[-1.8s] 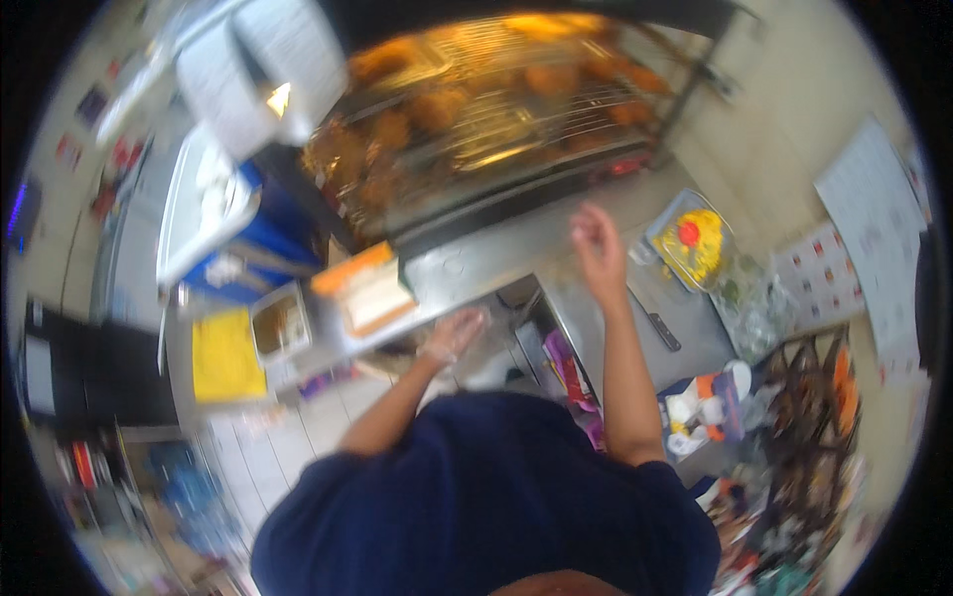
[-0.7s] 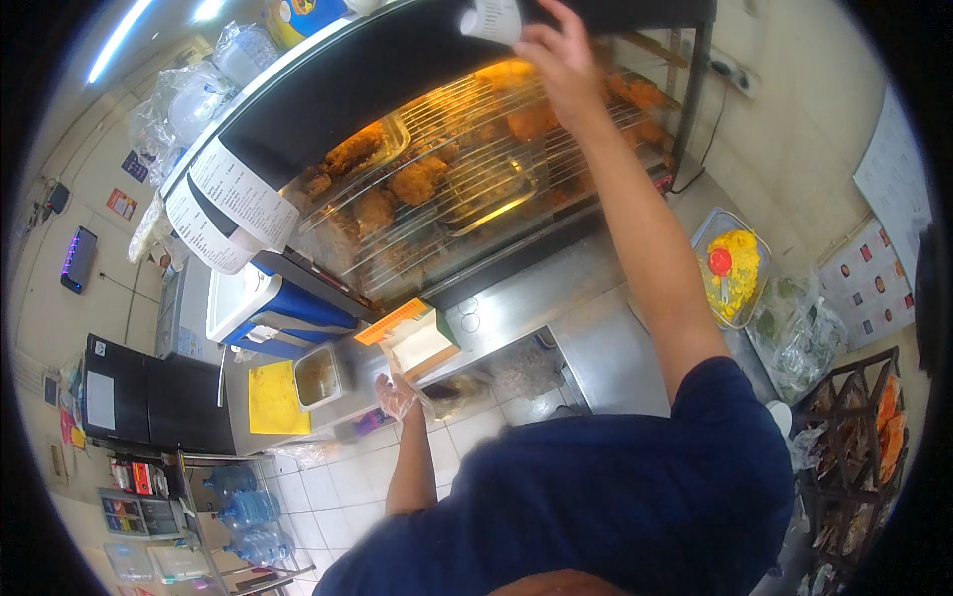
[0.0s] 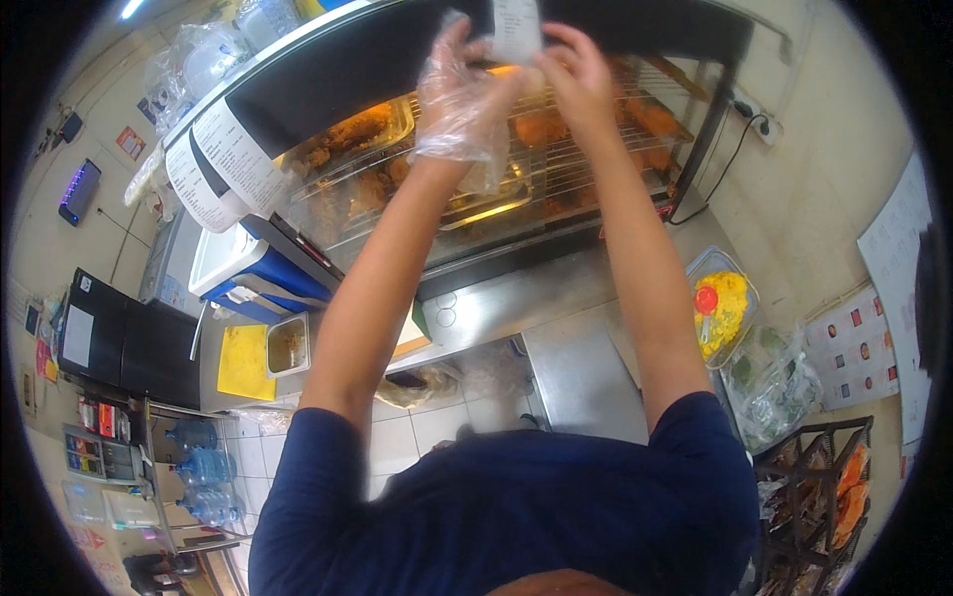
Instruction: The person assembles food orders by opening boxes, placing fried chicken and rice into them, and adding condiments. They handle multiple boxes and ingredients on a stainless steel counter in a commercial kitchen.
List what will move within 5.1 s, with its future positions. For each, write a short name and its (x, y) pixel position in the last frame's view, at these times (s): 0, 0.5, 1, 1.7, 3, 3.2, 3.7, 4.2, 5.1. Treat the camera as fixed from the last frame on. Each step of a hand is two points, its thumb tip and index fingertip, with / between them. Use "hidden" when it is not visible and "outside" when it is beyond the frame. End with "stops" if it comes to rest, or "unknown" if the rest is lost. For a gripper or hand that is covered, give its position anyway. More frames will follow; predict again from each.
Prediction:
orange paper takeout box: (411, 334) (411, 334) (411, 334) (411, 334) (411, 334) (423, 331) (415, 337) (474, 366) (574, 388)
wrapped white rice ball: hidden hidden hidden hidden (358, 346) (382, 326) (412, 345) (446, 365) (585, 394)
small curled order receipt: (515, 30) (525, 17) (518, 4) stops
left hand: (522, 79)/(467, 30) (532, 96)/(496, 63) (222, 279)/(235, 280) (268, 213)/(266, 197) (350, 347)/(372, 339) (379, 344)/(362, 338) (379, 337)/(385, 337) (439, 342)/(446, 338) (571, 354)/(563, 348)
right hand: (534, 54)/(543, 32) (541, 42)/outside outside (487, 398)/(495, 394) (369, 359)/(387, 340) (391, 333)/(414, 309) (381, 335)/(401, 323) (503, 397)/(522, 384) (714, 469)/(744, 444)

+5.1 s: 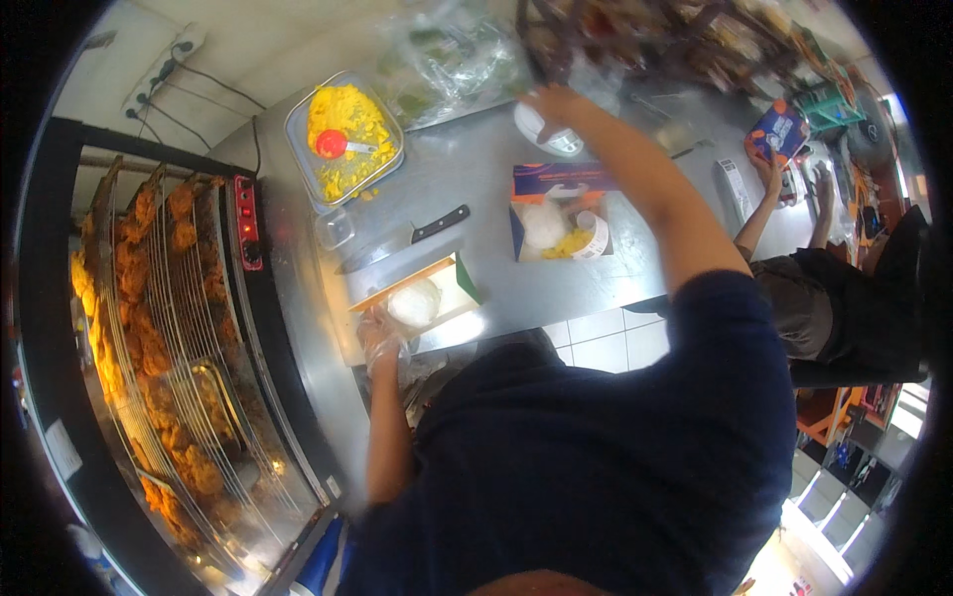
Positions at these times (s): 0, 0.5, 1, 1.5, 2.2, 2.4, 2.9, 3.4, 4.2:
orange paper takeout box: (418, 297) (407, 317) (353, 354) (424, 294) stops
wrapped white rice ball: (414, 304) (401, 326) (354, 362) (415, 301) stops
white round kitchen scale: (548, 127) (554, 125) (438, 280) (447, 321) stops
sliding glass warmer door: (209, 454) (209, 454) (209, 454) (209, 454) (209, 454) (209, 454) (209, 454) (209, 454) (241, 477)
left hand: (378, 305)/(374, 308) (367, 328)/(366, 329) (325, 362)/(330, 355) (385, 277)/(384, 270) (338, 380)/(350, 371) (395, 376)/(407, 370) (396, 380)/(415, 377) (398, 440)/(416, 428) (310, 502)/(316, 488)
right hand: (542, 135)/(520, 94) (559, 139)/(523, 96) (444, 292)/(421, 230) (473, 337)/(474, 311) (491, 342)/(492, 317) (574, 295)/(580, 286) (586, 303)/(584, 297) (535, 323)/(522, 314) (264, 506)/(235, 522)

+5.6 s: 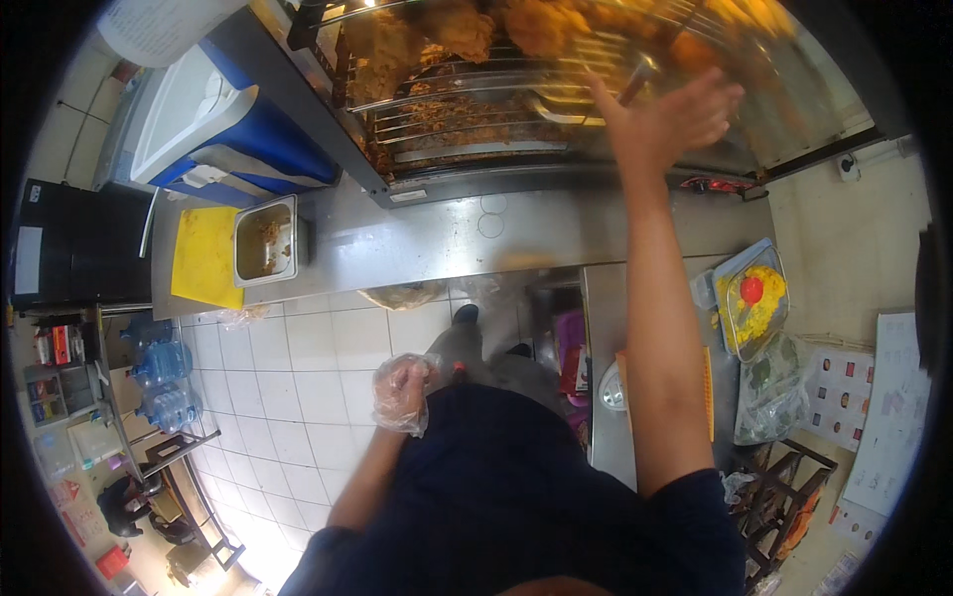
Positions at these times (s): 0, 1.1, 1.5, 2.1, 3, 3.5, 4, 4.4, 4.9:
sliding glass warmer door: (700, 89) (770, 120) stops
left hand: (413, 362)/(422, 375) (541, 152)/(537, 110) (586, 135)/(565, 124) (576, 121)/(562, 109) (554, 92)/(555, 80) (593, 98)/(563, 86) (582, 81)/(545, 68) (584, 87)/(550, 76) (541, 113)/(570, 106)
right hand: (590, 79)/(714, 72) (580, 119)/(583, 116) (587, 130)/(590, 121) (567, 139)/(578, 117) (563, 142)/(579, 112) (544, 231)/(551, 215) (527, 310)/(528, 298) stops

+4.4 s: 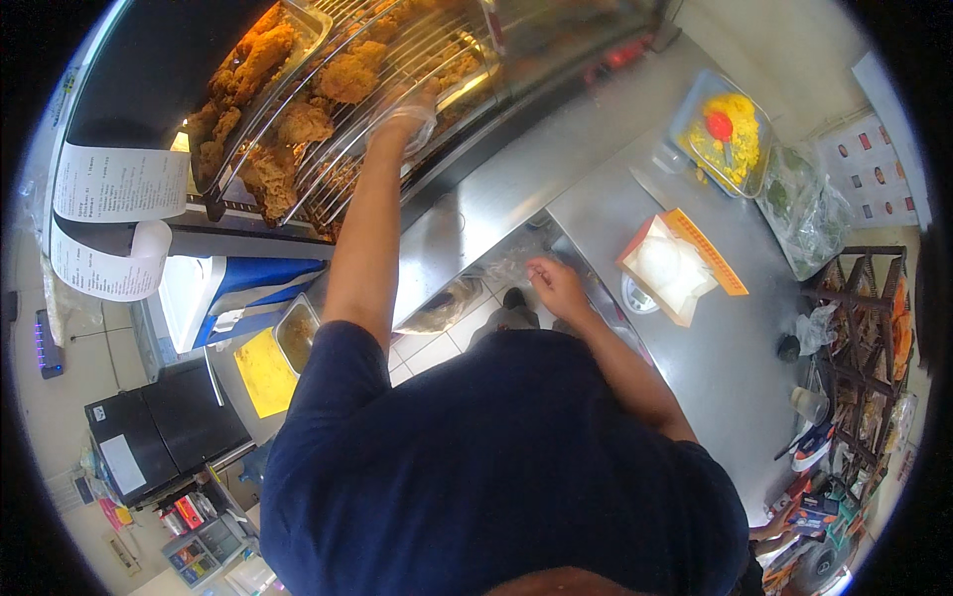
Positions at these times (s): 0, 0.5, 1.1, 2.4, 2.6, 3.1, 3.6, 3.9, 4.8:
handful of fried chicken bits: hidden (415, 113) (425, 116) (669, 278) stops
left hand: (435, 79)/(414, 87) (421, 123)/(436, 101) (434, 122)/(445, 105) (697, 294)/(680, 262) (698, 274)/(668, 250) (677, 255)/(668, 246) (571, 227)/(575, 234) (609, 235)/(613, 237) (691, 278)/(670, 248)
right hand: (531, 274)/(530, 265) (528, 271)/(526, 261) (554, 290)/(553, 282) (667, 306)/(674, 304) (667, 304)/(674, 301) (683, 299)/(685, 297) (690, 301)/(691, 298) (713, 324)/(709, 321) (717, 346)/(710, 342)

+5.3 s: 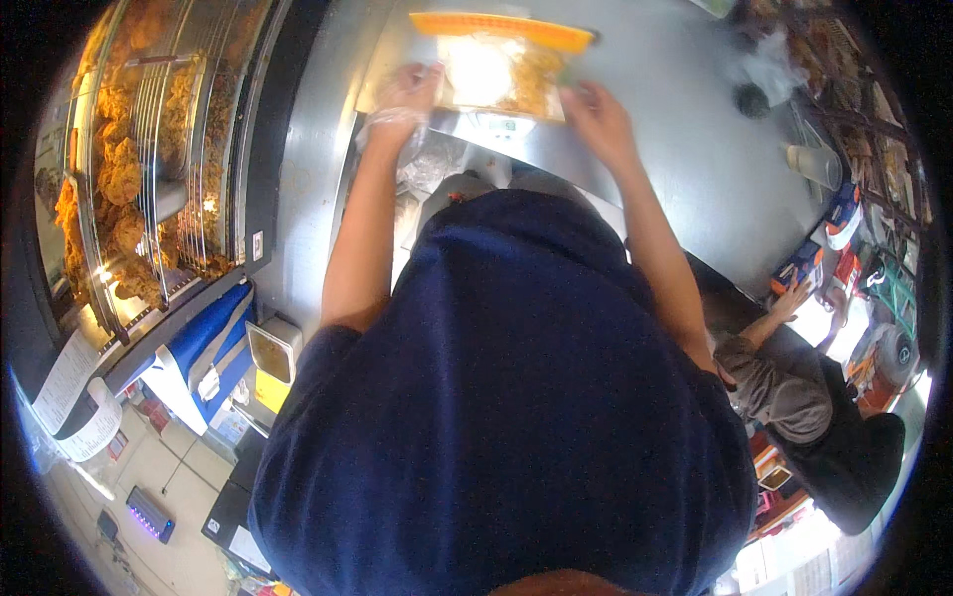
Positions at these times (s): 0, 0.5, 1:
orange paper takeout box: (500, 67) (667, 134) (726, 137)
wrapped white rice ball: (476, 72) (643, 134) hidden
handful of fried chicken bits: (532, 80) (681, 150) hidden
left hand: (433, 80)/(416, 77) (601, 131)/(588, 133) (412, 123)/(416, 121)
right hand: (570, 96)/(585, 92) (697, 172)/(710, 170) unknown

